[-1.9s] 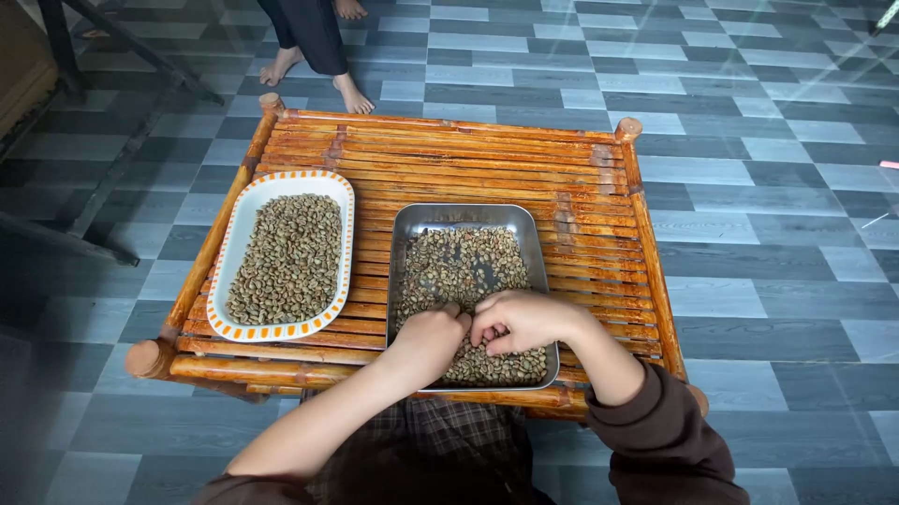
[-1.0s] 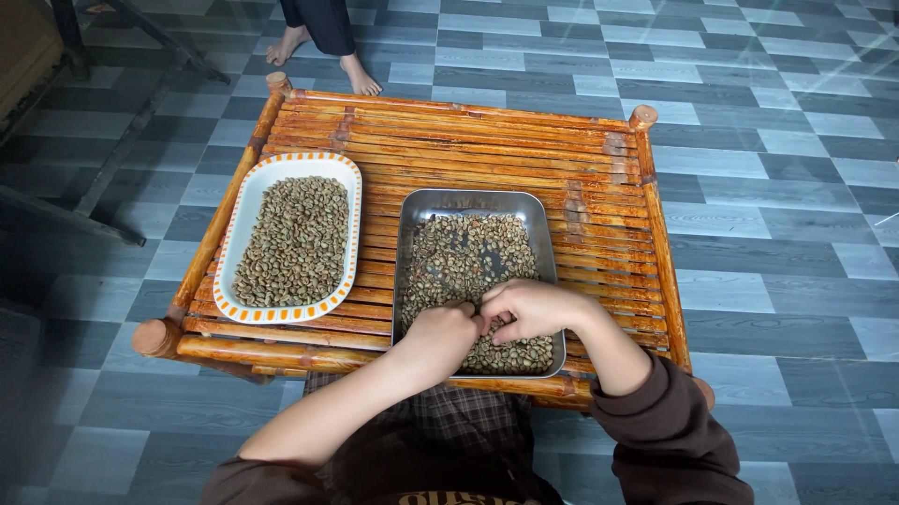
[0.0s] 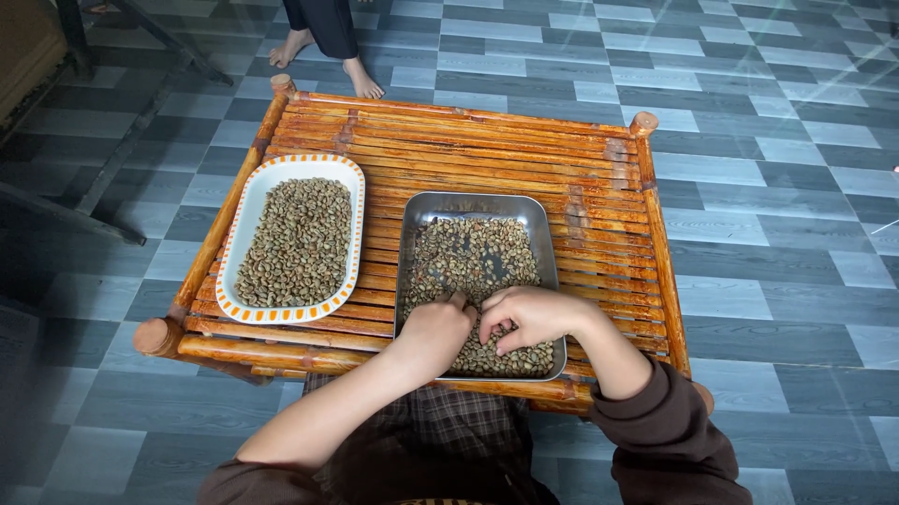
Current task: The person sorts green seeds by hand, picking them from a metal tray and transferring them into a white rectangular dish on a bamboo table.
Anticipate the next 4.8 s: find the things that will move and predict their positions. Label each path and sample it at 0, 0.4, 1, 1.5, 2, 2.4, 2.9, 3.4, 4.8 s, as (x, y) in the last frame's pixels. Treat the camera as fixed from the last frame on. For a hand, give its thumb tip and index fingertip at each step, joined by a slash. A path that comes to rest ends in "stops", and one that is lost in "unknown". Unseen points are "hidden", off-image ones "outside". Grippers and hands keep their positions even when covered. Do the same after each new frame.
left hand: (457, 329)/(462, 316) (466, 326)/(472, 306) (479, 314)/(473, 306) (485, 310)/(479, 306) (485, 307)/(479, 294) (481, 299)/(480, 297) (483, 301)/(478, 302) (344, 237)/(343, 233) (471, 323)/(464, 323)
right hand: (499, 355)/(491, 342) (487, 312)/(485, 314) (485, 303)/(478, 302) (487, 302)/(487, 305) (486, 290)/(488, 290) (489, 293)/(487, 292) (491, 303)/(489, 297) (486, 323)/(476, 311) (482, 286)/(488, 296)

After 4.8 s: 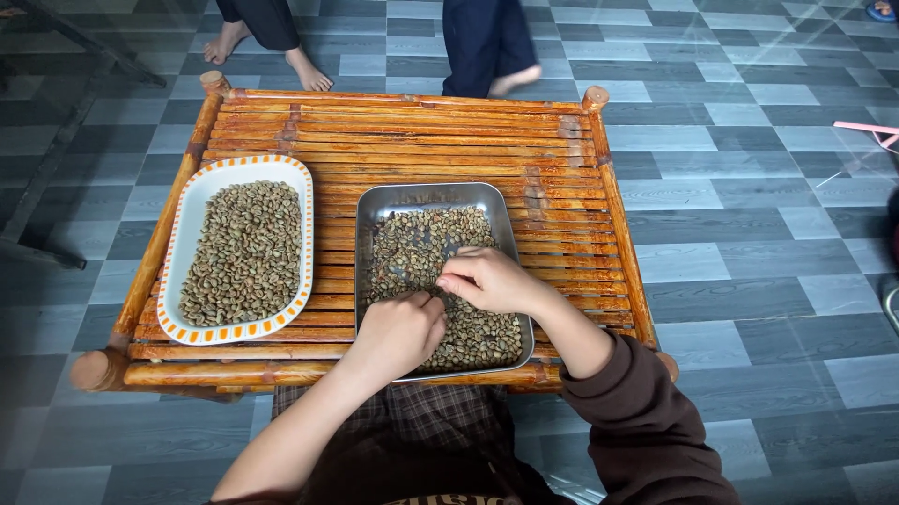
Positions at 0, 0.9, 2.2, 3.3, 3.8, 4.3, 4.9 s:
left hand: (436, 319)/(429, 318) (450, 308)/(440, 308) (405, 332)/(412, 321) (353, 287)/(342, 268) (433, 315)/(435, 292) (432, 320)/(430, 309) (244, 268)/(235, 245)
right hand: (443, 279)/(450, 289) (443, 295)/(465, 311) (446, 339)/(448, 333) (444, 304)/(441, 302) (445, 317)/(450, 311) (445, 320)/(450, 315) (457, 374)/(430, 344)

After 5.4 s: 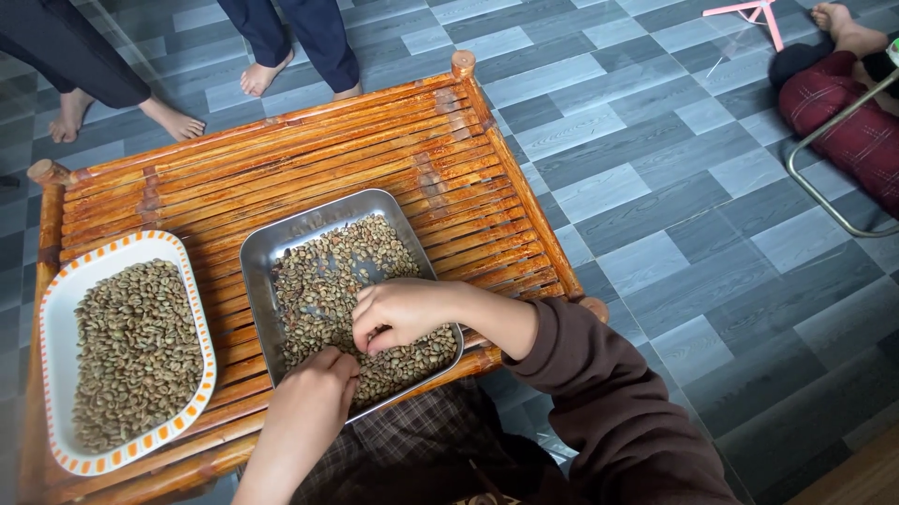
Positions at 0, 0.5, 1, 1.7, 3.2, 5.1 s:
left hand: (348, 384)/(349, 377) (355, 359)/(358, 347) (331, 335)/(335, 322) (239, 319)/(237, 291) (340, 345)/(341, 341) outside/(460, 504)
right hand: (374, 355)/(370, 351) (361, 323)/(352, 328) (359, 316)/(353, 316) (362, 296)/(359, 295) (384, 377)/(369, 365) (361, 339)/(365, 338)

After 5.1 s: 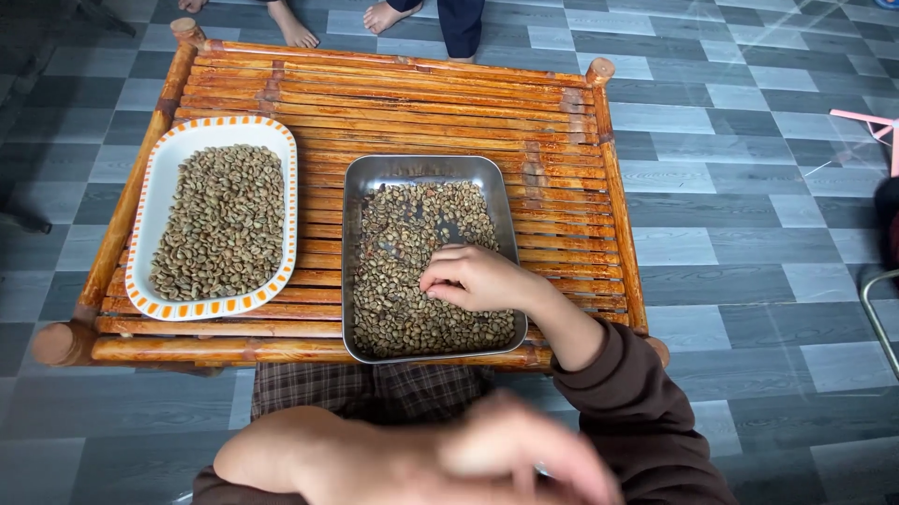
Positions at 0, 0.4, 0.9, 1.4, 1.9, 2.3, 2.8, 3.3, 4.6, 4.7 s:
left hand: (534, 501)/(582, 469) (403, 313)/(405, 297) (418, 292)/(413, 291) (424, 287)/(418, 290) (420, 278)/(423, 276) (417, 284)/(419, 276) (366, 259)/(363, 257) (344, 274)/(342, 255) (350, 258)/(359, 244) (299, 238)/(308, 222)
right hand: (429, 292)/(432, 292) (434, 297)/(432, 291) (434, 267)/(425, 269) (433, 274)/(426, 275) (433, 277)/(427, 274) (433, 274)/(430, 268) (436, 274)/(426, 279) (443, 347)/(416, 338) (437, 274)/(423, 273) (436, 271)/(424, 270)

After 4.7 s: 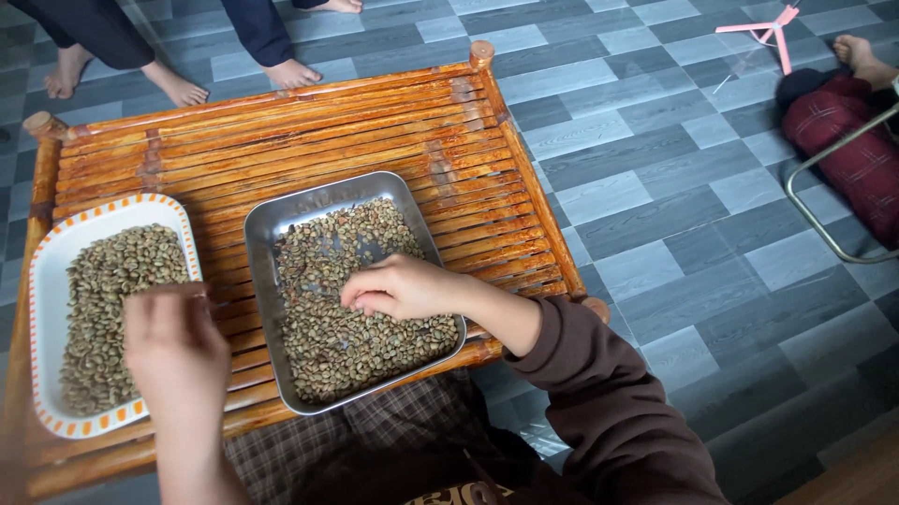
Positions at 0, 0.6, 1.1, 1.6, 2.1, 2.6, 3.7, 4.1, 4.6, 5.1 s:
white dish with orange-striped rim: (118, 313) (118, 313) (118, 313) (118, 313) (111, 312) (138, 342) stops
left hand: (200, 310)/(204, 291) (355, 312)/(342, 309) (285, 302)/(285, 304) (214, 351)/(185, 353) (206, 369)/(196, 356) (250, 397)/(232, 382) (210, 309)/(198, 280) (186, 290)/(169, 260) (351, 323)/(341, 297) (334, 311)/(335, 300)
right hand: (360, 299)/(347, 302) (357, 300)/(349, 294) (357, 299)/(342, 301) (362, 299)/(350, 297) (381, 328)/(369, 322) (381, 325)/(370, 325) (382, 331)/(375, 327) (383, 334)/(367, 329) (362, 275)/(350, 248) (376, 295)/(371, 292)

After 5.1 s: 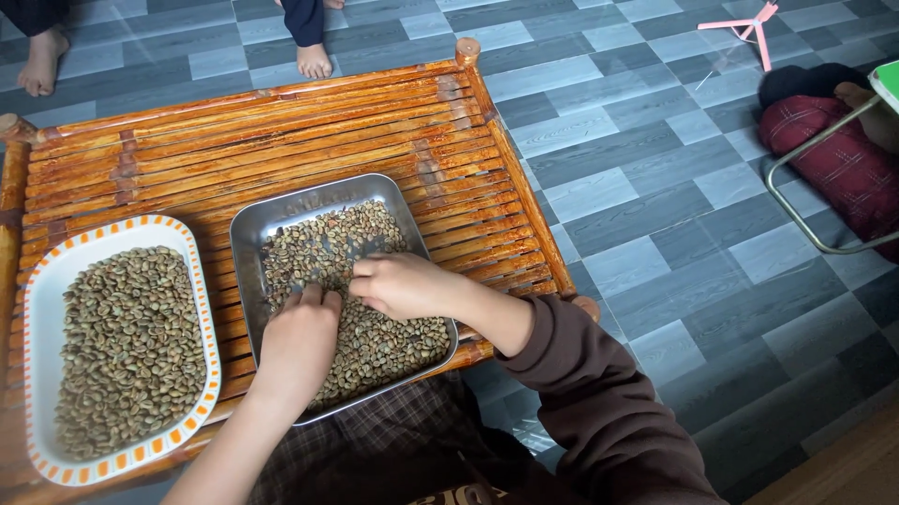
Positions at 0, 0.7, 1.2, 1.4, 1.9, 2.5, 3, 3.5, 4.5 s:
left hand: (325, 313)/(325, 301) (326, 311)/(332, 306) (318, 328)/(339, 318) (318, 326)/(342, 317) (323, 316)/(344, 306) (339, 312)/(346, 302) (181, 302)/(178, 297) (321, 333)/(321, 319) (333, 317)/(338, 313)
right hand: (368, 295)/(362, 292) (361, 328)/(360, 324) (350, 314)/(359, 308) (348, 305)/(354, 307) (348, 288)/(346, 296) (351, 307)/(349, 299) (349, 286)/(349, 284) (367, 315)/(361, 316) (353, 304)/(358, 305)

